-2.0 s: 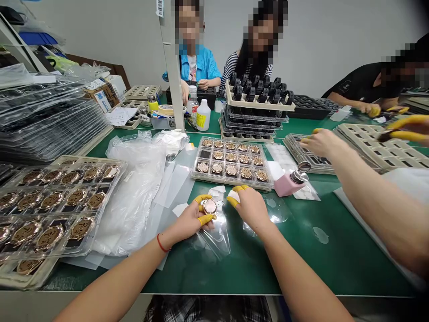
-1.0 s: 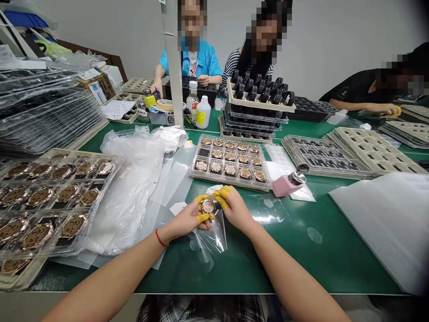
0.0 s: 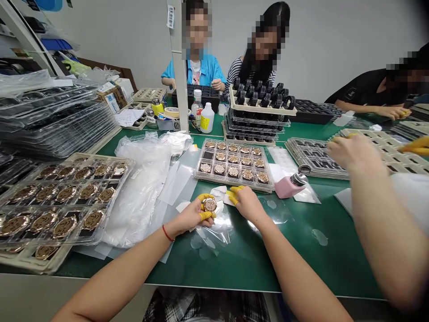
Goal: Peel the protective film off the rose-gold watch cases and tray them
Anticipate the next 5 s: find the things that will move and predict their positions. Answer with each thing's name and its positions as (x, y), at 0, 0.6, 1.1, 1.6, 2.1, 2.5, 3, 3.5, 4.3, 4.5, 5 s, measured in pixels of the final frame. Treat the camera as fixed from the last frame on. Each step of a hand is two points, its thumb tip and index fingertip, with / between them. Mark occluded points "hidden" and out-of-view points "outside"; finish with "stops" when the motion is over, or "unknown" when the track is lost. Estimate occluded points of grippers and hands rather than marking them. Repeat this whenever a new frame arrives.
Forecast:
rose-gold watch case: (210, 205) (213, 150) (208, 155) stops
rose-gold watch case: (221, 157) (220, 157) (219, 157) (210, 196) (211, 204) (209, 204) (209, 200) (197, 190) (197, 193) (198, 192) (205, 197)
clear protective film sheet: (214, 233) (205, 226) (210, 232) (208, 231) (214, 236) (212, 238) (207, 238) (212, 224) (208, 219) (207, 224) (209, 225)
small white wiping cloth: (219, 192) (219, 192) (219, 192) (219, 192) (219, 191) (205, 205) (224, 193) (214, 188) stops
left hand: (218, 213)/(214, 200) (206, 205)/(203, 188) (215, 216)/(222, 211) (210, 202)/(210, 190) (219, 215)/(217, 196) (220, 215)/(215, 197) (215, 206)/(210, 190) (206, 196)/(199, 181) (205, 201)/(199, 184) (205, 201)/(201, 184) (210, 206)/(208, 188)
right hand: (232, 196)/(229, 192) (211, 147)/(210, 146) (217, 158)/(220, 157) (213, 199)/(210, 184) (220, 193)/(218, 191) (212, 209)/(211, 207) (222, 194)/(220, 190) (222, 192)/(221, 187) (216, 205)/(212, 191) (219, 204)/(216, 191) (224, 208)/(223, 209)

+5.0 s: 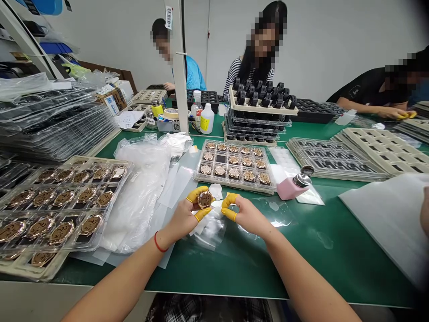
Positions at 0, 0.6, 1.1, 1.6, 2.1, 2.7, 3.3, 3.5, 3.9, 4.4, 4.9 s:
rose-gold watch case: (205, 199) (212, 207) (213, 209) (212, 206) (209, 203) stops
small white scraper card with yellow edge: (234, 197) (234, 197) (234, 197) (233, 199) (232, 201) (213, 199) (217, 199) (219, 199) (223, 198) (228, 197) (232, 196)
clear protective film sheet: (210, 229) (212, 236) (213, 239) (213, 237) (215, 230) (210, 230) (209, 233) (210, 234) (206, 237) stops
left hand: (211, 209)/(208, 190) (219, 217)/(216, 197) (218, 220)/(217, 199) (218, 217)/(215, 197) (217, 211)/(213, 195) (217, 208)/(215, 194) (217, 211)/(216, 195) (218, 212)/(217, 195) (219, 212)/(218, 195) (216, 213)/(217, 196) (216, 212)/(214, 194)
right hand: (225, 211)/(224, 212) (220, 206)/(215, 208) (218, 207)/(217, 211) (223, 203)/(221, 200) (233, 205)/(235, 200) (217, 205)/(215, 206) (223, 202)/(216, 198) (224, 200)/(214, 196) (222, 209)/(215, 211) (221, 205)/(216, 204) (234, 196)/(232, 188)

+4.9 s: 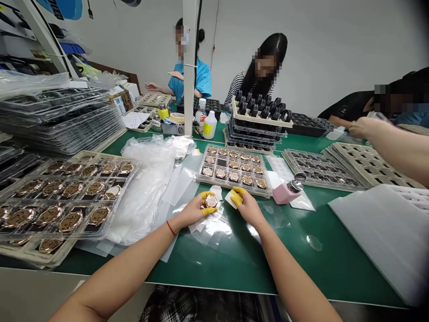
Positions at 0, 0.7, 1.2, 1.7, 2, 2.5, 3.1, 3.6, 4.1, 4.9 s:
rose-gold watch case: (211, 200) (223, 162) stops
rose-gold watch case: (234, 165) (235, 165) (235, 166) (210, 206) (210, 203) (212, 209) (213, 207) (209, 203) (212, 203) (215, 206)
small white scraper card with yellow edge: (232, 198) (239, 203) stops
clear protective film sheet: (207, 232) (198, 218) (204, 233) (202, 238) (206, 234) (210, 240) (210, 238) (211, 230) (214, 232) (212, 234)
small white wiping cloth: (216, 191) (216, 191) (216, 191) (216, 193) (217, 194) (206, 213) (207, 213) (222, 198) stops
left hand: (218, 210)/(216, 195) (193, 187)/(196, 183) (211, 200)/(213, 189) (212, 201)/(217, 195) (216, 215)/(216, 195) (219, 219)/(222, 207) (219, 217)/(222, 201) (215, 208)/(212, 191) (217, 211)/(216, 195) (219, 217)/(219, 199)
right hand: (234, 197)/(232, 190) (228, 157)/(225, 155) (232, 166)/(236, 167) (212, 194)/(207, 191) (222, 194)/(219, 198) (214, 211)/(209, 211) (215, 208)/(211, 210) (220, 204)/(220, 206) (219, 208)/(221, 211) (219, 203)/(217, 207)

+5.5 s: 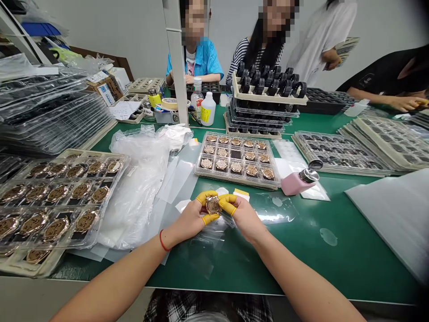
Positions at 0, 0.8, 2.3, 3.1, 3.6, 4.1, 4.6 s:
small white scraper card with yellow edge: (242, 195) (220, 199) (222, 212) (235, 201) (222, 205) (230, 205) (252, 196)
right hand: (218, 202)/(218, 206) (224, 201)/(220, 199) (225, 214)/(217, 216) (236, 202)/(232, 194) (226, 211)/(215, 208) (235, 205)/(227, 198) (225, 207)/(224, 206)

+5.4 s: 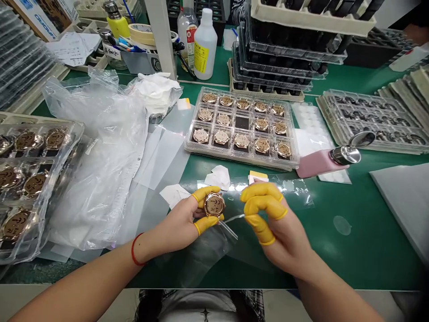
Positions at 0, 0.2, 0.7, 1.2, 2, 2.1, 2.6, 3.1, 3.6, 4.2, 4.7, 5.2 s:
rose-gold watch case: (214, 204) (215, 206) (211, 201) (195, 199) (199, 196) (208, 206) (218, 220) (217, 218) (207, 208) (199, 216) (200, 220) (209, 190)
small white scraper card with yellow edge: (258, 178) (258, 178) (258, 178) (258, 178) (258, 178) (258, 178) (258, 178) (258, 178) (256, 182) (220, 191) (221, 208) hidden
clear protective film sheet: (208, 250) (210, 252) (213, 245) (210, 230) (207, 229) (210, 235) (216, 246) (215, 246) (209, 243) (201, 251) (200, 254) (203, 247)
left hand: (220, 219)/(221, 192) (220, 219)/(223, 192) (213, 214)/(215, 185) (207, 210)/(200, 173) (207, 205)/(207, 178) (212, 214)/(213, 184) (219, 224)/(223, 196) (219, 223)/(224, 196) (218, 216)/(219, 186) (217, 224)/(221, 195) (218, 225)/(222, 198) (215, 209)/(211, 171)
right hand: (248, 213)/(244, 220) (253, 203)/(254, 210) (237, 198)/(235, 201) (227, 209)/(220, 189) (234, 210)/(234, 216) (235, 204)/(237, 209) (226, 213)/(229, 216) (223, 211)/(225, 214) (257, 186)/(260, 182) (225, 193)/(217, 190) (229, 213)/(217, 213) (217, 176)/(218, 160)

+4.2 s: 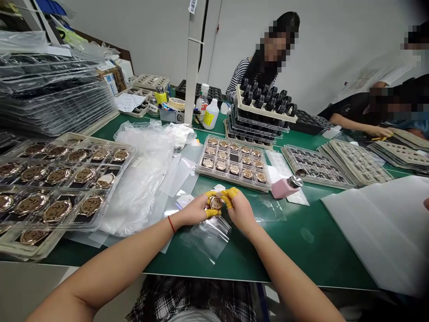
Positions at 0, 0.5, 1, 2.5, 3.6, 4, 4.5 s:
rose-gold watch case: (215, 203) (216, 204) (219, 191) (239, 156) stops
rose-gold watch case: (247, 161) (247, 161) (247, 161) (211, 199) (207, 199) (210, 200) (214, 208)
small white scraper card with yellow edge: (223, 199) (224, 209) hidden hidden hidden hidden (246, 193)
clear protective film sheet: (212, 235) (212, 236) (212, 234) (212, 230) (215, 219) (218, 228) (219, 230)
left hand: (223, 214)/(225, 198) (225, 213)/(225, 200) (222, 204)/(218, 184) (221, 209)/(219, 191) (220, 203)/(219, 189) (222, 204)/(219, 188) (223, 212)/(226, 194)
right hand: (227, 199)/(221, 198) (229, 212)/(221, 212) (222, 186)/(222, 178) (228, 194)/(228, 195) (219, 206)/(219, 207) (229, 197)/(229, 201) (225, 200)/(228, 206)

